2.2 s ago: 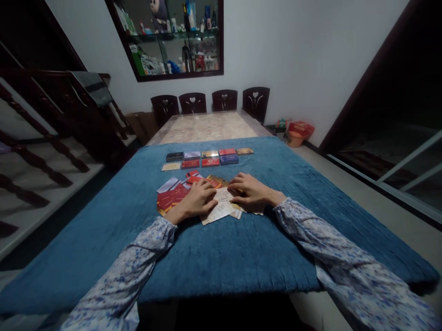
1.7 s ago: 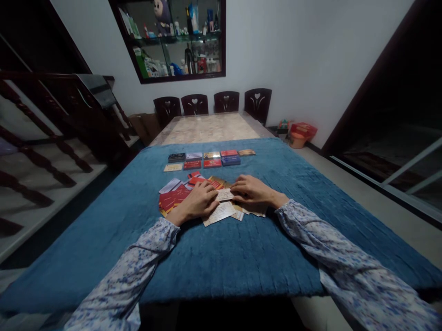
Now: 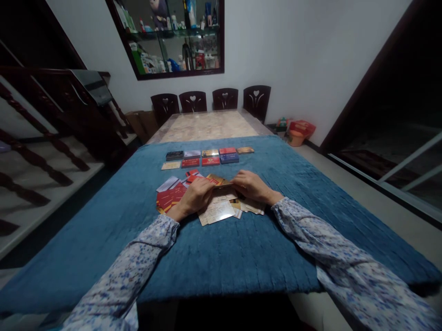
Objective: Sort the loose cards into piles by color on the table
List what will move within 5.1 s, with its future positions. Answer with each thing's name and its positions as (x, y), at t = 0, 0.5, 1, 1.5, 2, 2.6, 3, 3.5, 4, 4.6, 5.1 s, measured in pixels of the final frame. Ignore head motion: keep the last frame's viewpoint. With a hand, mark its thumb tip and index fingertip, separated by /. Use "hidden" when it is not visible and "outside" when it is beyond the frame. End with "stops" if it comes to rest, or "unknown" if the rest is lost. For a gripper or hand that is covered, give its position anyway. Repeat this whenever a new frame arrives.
cream card with printed text: (224, 186) (222, 184) (222, 181) (221, 177) (214, 176) (212, 177) (211, 180) (211, 180) (212, 180) (212, 180) (207, 180)
left hand: (213, 188)/(216, 190) (210, 186)/(215, 187) (209, 186)/(213, 185) (209, 185)/(213, 185) (205, 180)/(209, 178) (204, 183)/(208, 179) (198, 184)/(204, 176) (200, 186)/(206, 178) (203, 187)/(206, 174) (203, 189)/(206, 176) (199, 187)/(202, 177)
right hand: (232, 185)/(232, 189) (232, 185)/(229, 186) (230, 182)/(229, 184) (229, 175)/(227, 175) (218, 174)/(216, 174) (214, 180)/(212, 179) (223, 179)/(217, 175) (224, 182)/(216, 175) (223, 183)/(216, 173) (222, 186)/(218, 176) (218, 185)/(213, 174)

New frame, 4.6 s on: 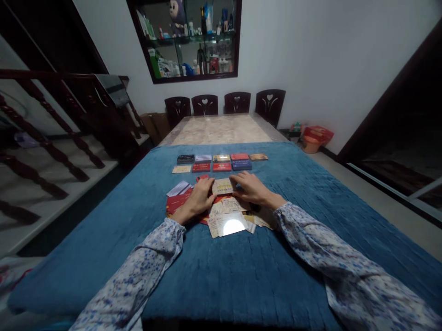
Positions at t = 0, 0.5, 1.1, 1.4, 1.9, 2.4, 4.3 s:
cream card with printed text: (222, 187) (217, 184) (198, 177) (188, 172) (180, 169) stops
left hand: (213, 195)/(217, 182) (209, 193)/(213, 182) (190, 186)/(195, 177) (182, 182)/(187, 174) (176, 177)/(180, 169) (175, 177)/(180, 169) (176, 174)/(179, 176)
right hand: (233, 193)/(229, 182) (229, 192)/(224, 180) (210, 185)/(208, 177) (201, 181)/(201, 176) (192, 177)/(193, 173) (190, 175)/(191, 171) unknown

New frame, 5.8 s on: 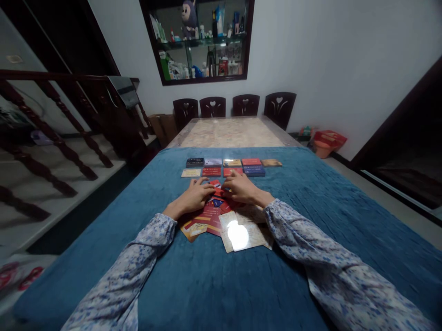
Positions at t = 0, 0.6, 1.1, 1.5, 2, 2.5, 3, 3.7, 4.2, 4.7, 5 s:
red card with black stripe: (217, 190) (216, 189) (216, 190) (215, 186) (216, 187) (216, 185) (215, 185) (215, 185) (218, 183) (226, 179) (232, 175)
left hand: (210, 196)/(218, 195) (210, 198)/(213, 195) (210, 196)/(214, 195) (207, 189)/(212, 190) (205, 188)/(213, 185) (204, 189)/(213, 179) (205, 189)/(213, 178) (207, 192)/(211, 176) (209, 191)/(212, 177) (216, 186)/(219, 174) (222, 182)/(225, 172)
right hand: (222, 195)/(222, 193) (222, 198)/(221, 192) (222, 196)/(221, 194) (223, 188)/(223, 190) (228, 186)/(224, 187) (228, 186)/(220, 178) (227, 188)/(219, 178) (226, 189)/(221, 175) (229, 188)/(223, 175) (236, 185)/(230, 171) (242, 181)/(237, 170)

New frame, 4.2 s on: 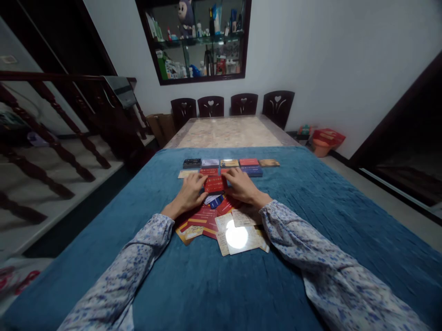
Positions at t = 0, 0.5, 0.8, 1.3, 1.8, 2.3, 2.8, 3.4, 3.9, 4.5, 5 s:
red card with black stripe: (215, 184) (223, 180) (230, 175) (238, 167) (248, 160) stops
left hand: (206, 192)/(209, 178) (213, 188)/(216, 175) (219, 183)/(223, 172) (227, 176)/(230, 169) (237, 168)/(238, 165) (240, 165)/(239, 164) (240, 165)/(239, 166) (240, 166)/(241, 166) (239, 166)/(242, 166) (235, 163)/(240, 159) (225, 167)/(230, 165)
right hand: (226, 189)/(220, 176) (233, 186)/(228, 172) (239, 182)/(235, 171) (248, 175)/(242, 165) (256, 167)/(251, 162) (255, 164)/(252, 160) (256, 164)/(254, 163) (256, 164)/(252, 162) (257, 164)/(252, 162) (259, 161)/(253, 156) (253, 160)/(250, 162)

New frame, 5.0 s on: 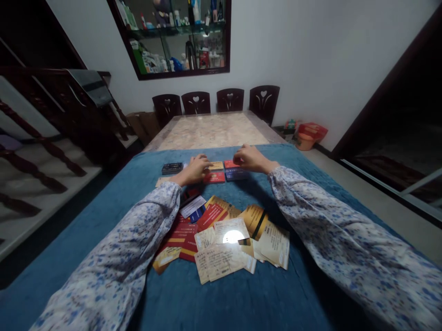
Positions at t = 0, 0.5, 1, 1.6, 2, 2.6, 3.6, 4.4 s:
lavender card with stripe: (193, 206) (193, 206) (193, 206) (193, 206) (193, 204) (195, 201) (193, 196) (192, 193)
left hand: (208, 172)/(214, 168) (197, 185)/(202, 183) (188, 202)/(193, 200) (192, 214)/(192, 207) (192, 214)/(191, 210) (186, 206)/(189, 209) (178, 202)/(187, 193) (181, 200)/(186, 200)
right hand: (237, 162)/(235, 165) (222, 177)/(220, 179) (210, 192)/(204, 190) (205, 206)/(196, 201) (204, 205)/(195, 200) (204, 198)/(198, 199) (204, 194)/(200, 189) (199, 186)/(198, 187)

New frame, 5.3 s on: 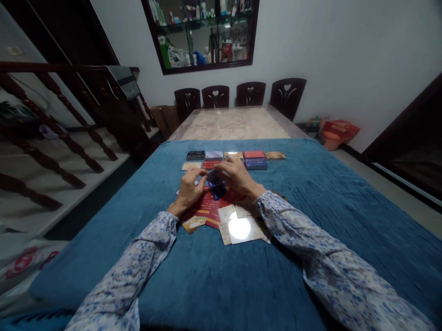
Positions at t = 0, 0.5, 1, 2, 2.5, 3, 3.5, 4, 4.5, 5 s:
lavender card with stripe: (211, 174) (213, 176) (213, 177) (213, 177) (212, 177) (213, 175) (214, 169) (216, 162) (215, 156) (214, 154)
left hand: (205, 175)/(208, 176) (200, 181)/(206, 170) (202, 184)/(207, 174) (203, 183)/(207, 171) (204, 185)/(207, 171) (205, 183)/(209, 171) (205, 177)/(209, 167) (206, 169)/(210, 162) (207, 163)/(211, 157) (207, 160)/(210, 157)
right hand: (215, 173)/(211, 171) (223, 176)/(216, 175) (224, 179)/(217, 172) (224, 182)/(218, 169) (224, 182)/(219, 170) (224, 182)/(220, 170) (225, 177)/(221, 167) (226, 168)/(222, 161) (224, 162)/(221, 157) (222, 159)/(221, 155)

